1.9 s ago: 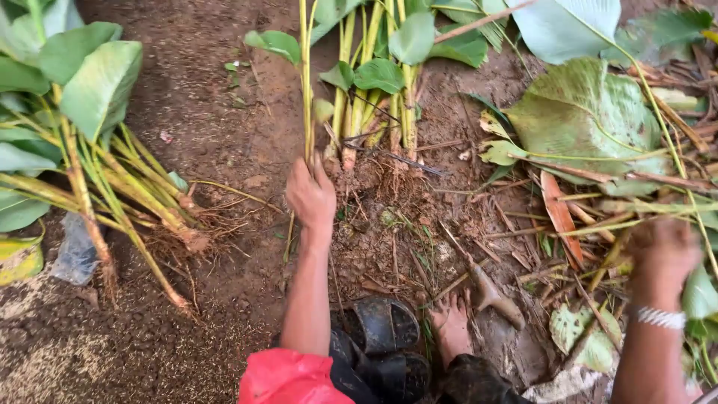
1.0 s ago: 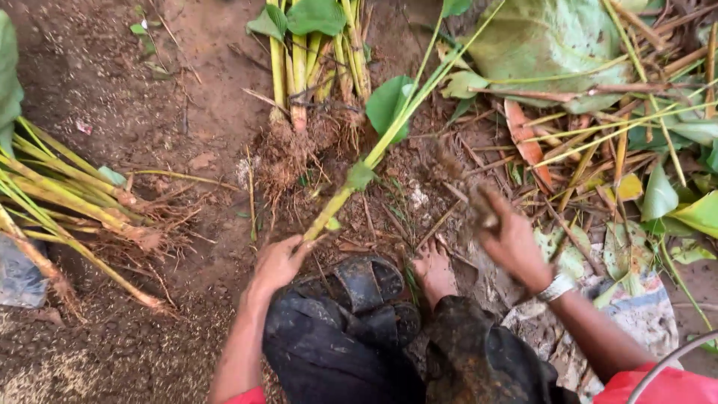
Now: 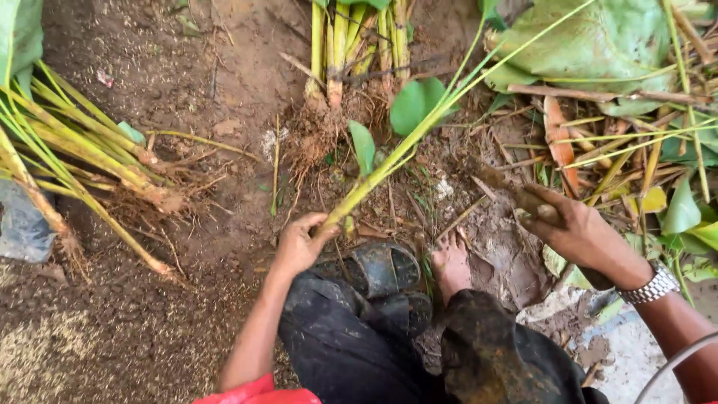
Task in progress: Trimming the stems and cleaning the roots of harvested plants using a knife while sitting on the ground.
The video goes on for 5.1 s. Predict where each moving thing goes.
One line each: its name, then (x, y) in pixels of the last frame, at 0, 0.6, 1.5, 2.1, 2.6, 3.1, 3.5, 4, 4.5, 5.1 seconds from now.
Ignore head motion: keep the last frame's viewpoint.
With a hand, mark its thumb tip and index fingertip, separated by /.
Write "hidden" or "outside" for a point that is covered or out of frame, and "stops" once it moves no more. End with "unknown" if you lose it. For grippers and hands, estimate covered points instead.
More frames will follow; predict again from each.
muddy knife: (527, 202) (525, 237) (535, 194) (568, 206) (576, 197) (535, 187) (527, 196) (519, 201) (503, 198) (502, 202)
slender plant with long thin stems: (381, 174) (405, 193) (372, 203) (400, 207) (388, 203) (393, 203) (396, 211) (391, 212) (385, 212) (384, 213)
left hand: (335, 231)/(336, 223) (338, 228)/(341, 232) (322, 239)/(318, 232) (423, 219)/(417, 197) (406, 208)/(403, 205) (430, 202)/(433, 181) (439, 183)/(426, 170) (437, 188)/(417, 185) (428, 193)/(410, 196) (437, 189)/(419, 190)
right hand: (523, 224)/(521, 187) (519, 255)/(519, 228) (543, 222)/(541, 186) (568, 240)/(569, 197) (589, 249)/(584, 196) (537, 219)/(535, 184) (531, 226)/(527, 200) (523, 229)/(516, 207) (506, 224)/(502, 198) (510, 228)/(510, 204)

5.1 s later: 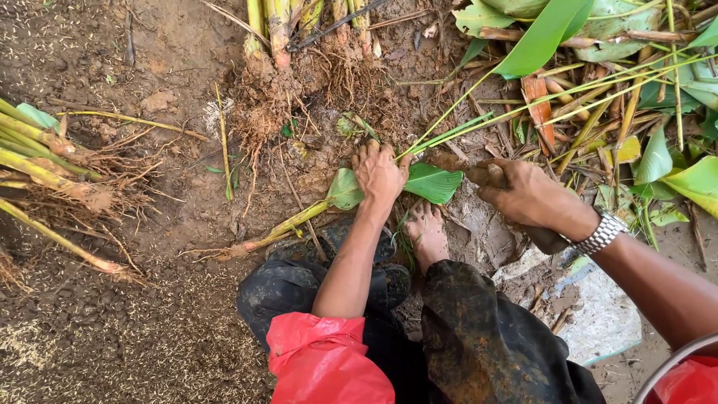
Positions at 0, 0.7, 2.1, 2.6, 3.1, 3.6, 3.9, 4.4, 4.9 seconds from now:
muddy knife: (477, 174) (467, 163) (487, 187) (564, 169) (522, 103) (506, 99) (622, 115) (490, 106) (435, 131)
slender plant with long thin stems: (353, 187) (352, 189) (344, 203) (366, 185) (121, 26) (252, 79) outside outside hidden
left hand: (408, 156)/(390, 159) (411, 154)/(390, 163) (275, 193)/(265, 174) (295, 244)/(283, 231) (199, 154)/(197, 135) (295, 138)/(291, 122) (76, 144)/(68, 135) (253, 73)/(252, 70) (249, 61)/(253, 63)
right hand: (486, 199)/(486, 171) (468, 176)/(474, 182) (477, 199)/(479, 171) (528, 190)/(558, 183) (501, 132)/(519, 119) (508, 136)/(517, 118) (612, 108)/(624, 115) (486, 135)/(508, 118) (436, 161)/(448, 142)

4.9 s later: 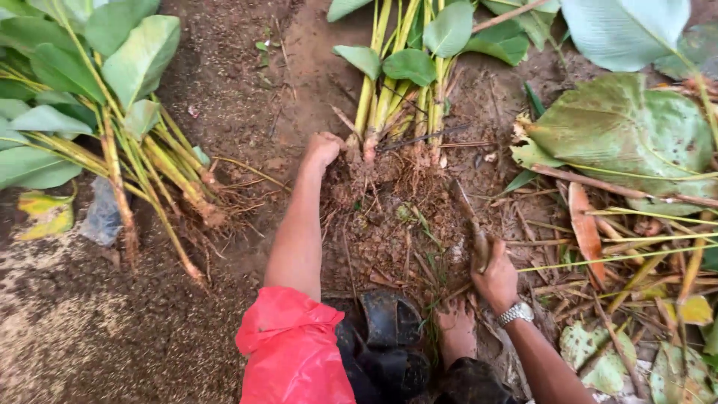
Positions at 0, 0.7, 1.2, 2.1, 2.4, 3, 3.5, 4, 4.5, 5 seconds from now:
muddy knife: (476, 230) (475, 228) (475, 225) (472, 224) (472, 225) (473, 225) (472, 224) (502, 243) (541, 285) (467, 246)
thin plant with a small round leaf: hidden hidden hidden hidden hidden (407, 89) (294, 70) (417, 194) (360, 235) (358, 240)
thick multi-stemmed plant with large leaves: (381, 107) (381, 107) (370, 106) (346, 59) (354, 84) (336, 123) stops
yellow-green stalk with muddy roots: (363, 103) (345, 90) (347, 112) (344, 117) (345, 118) (345, 137) stops
left hand: (341, 145)/(344, 147) (335, 142)/(320, 140) (357, 171)/(347, 164) (314, 150)/(304, 139) (342, 162)/(329, 147) (416, 126)/(409, 133) (315, 147)/(311, 143) (358, 240)/(362, 234) (278, 288)/(280, 272) (290, 287)/(288, 275)
right hand: (472, 256)/(486, 242) (474, 258)/(486, 243) (473, 256)/(486, 243) (471, 255)/(484, 242) (471, 254)/(486, 239) (468, 256)/(483, 240) (469, 255)/(484, 241) (490, 258)/(504, 249) (528, 319)/(547, 298) (455, 273)/(465, 244)

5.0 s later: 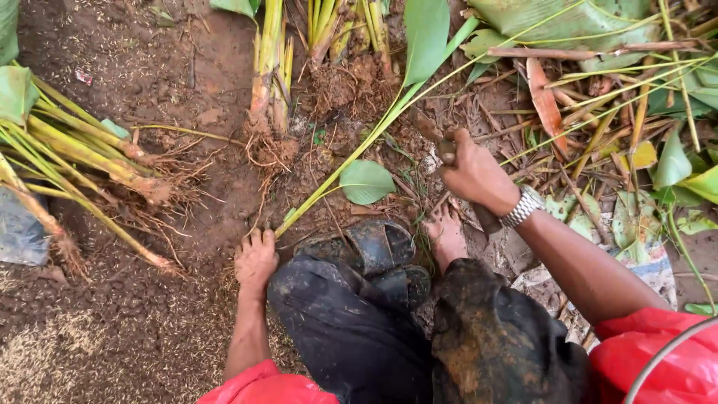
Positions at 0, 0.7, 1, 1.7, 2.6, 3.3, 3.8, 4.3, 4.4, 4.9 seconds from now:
muddy knife: (444, 148) (418, 135) (409, 128) (426, 133) (454, 181) (452, 172) (448, 171) (450, 176) (452, 174) (525, 100)
thin plant with a small round leaf: (328, 184) (330, 185) (328, 188) (318, 189) (214, 141) outside hidden hidden hidden hidden
forked plant with several oval leaves: (377, 34) (377, 34) (377, 34) (377, 34) (377, 34) (377, 34) (377, 34) outside outside (343, 47)
short brown stick: hidden hidden hidden hidden hidden outside (560, 74) stops
left hand: (272, 250)/(265, 239) (271, 242)/(268, 236) (271, 243)/(268, 239) (251, 264)/(247, 247) (245, 202)/(255, 193) outside (431, 76)/(431, 31) (395, 70)/(369, 44) (396, 66)/(367, 41) (351, 106)/(351, 112)
right hand: (440, 179)/(442, 147) (415, 160)/(422, 141) (403, 153)/(418, 137) (405, 149)/(424, 142) (449, 200)/(459, 178) (451, 203)/(460, 177) (451, 203)/(459, 176) (452, 202)/(460, 177) (454, 201)/(463, 176) (499, 128)/(521, 103)

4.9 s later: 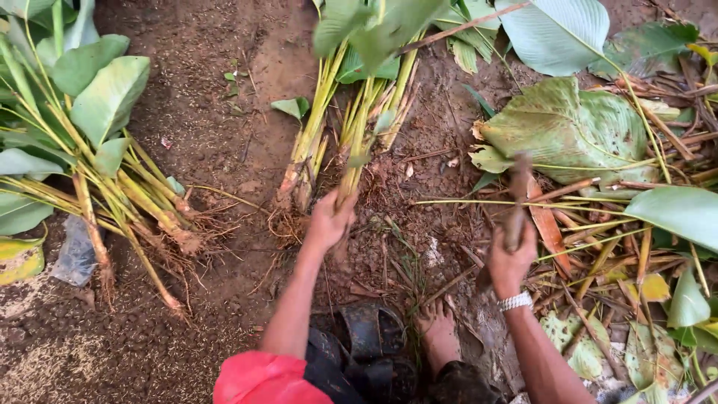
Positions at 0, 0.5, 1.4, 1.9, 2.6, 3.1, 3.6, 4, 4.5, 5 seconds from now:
muddy knife: (516, 211) (493, 208) (441, 234) (422, 228) (427, 225) (430, 223) (483, 214) (468, 158) (525, 175) (587, 152)
forked plant with several oval leaves: (357, 151) (339, 224) (339, 259) (334, 269) (336, 267) (217, 231) (111, 171) (122, 175) stops
thick multi-stemmed plant with large leaves: (310, 132) (310, 132) (310, 132) (310, 132) (310, 132) (310, 132) (310, 132) (310, 132) (314, 108) (269, 146)
left hand: (357, 195)/(358, 199) (277, 292)/(274, 316) (282, 310)/(270, 331) (284, 313)/(279, 332) (279, 318)/(272, 338) (183, 322)/(192, 332) (146, 224)/(115, 226) (311, 185)/(291, 171) (298, 177)/(280, 162) (261, 230)/(249, 231)
right hand: (492, 231)/(513, 213) (488, 240)/(505, 214) (435, 266)/(443, 254) (419, 252)/(426, 249) (397, 224)/(411, 222) (436, 239)/(450, 241) (476, 240)/(492, 241) (470, 190)/(480, 171) (545, 208)/(549, 192) (577, 193)/(590, 192)

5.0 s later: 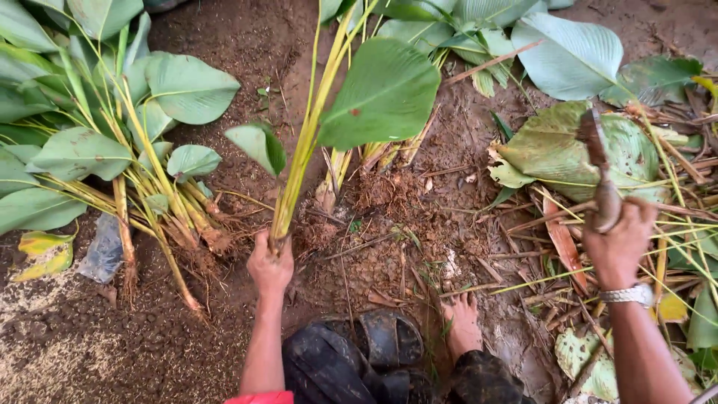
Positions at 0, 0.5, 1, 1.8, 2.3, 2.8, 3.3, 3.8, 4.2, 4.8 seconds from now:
muddy knife: (602, 174) (516, 182) (519, 199) (657, 207) (492, 228) (531, 246) (498, 242) (448, 238) (442, 218) (442, 208)
thick multi-stemmed plant with large leaves: (301, 157) (338, 197) (365, 212) (364, 255) (362, 277) (361, 278) (361, 257) (356, 249) stops
left hand: (287, 235)/(277, 236) (312, 261)/(314, 257) (323, 269)/(325, 285) (302, 299)/(290, 303) (311, 316)/(305, 319) (307, 323)/(293, 330) (312, 296)/(298, 297) (315, 294)/(300, 300) stops
right hand: (593, 212)/(606, 212) (501, 220)/(518, 215) (496, 230)/(511, 230) (628, 207)/(641, 214) (478, 266)/(494, 251) (510, 302)/(533, 275) (479, 284)/(499, 260) (435, 273)/(452, 249) (428, 252)/(442, 232) (439, 233)/(452, 224)

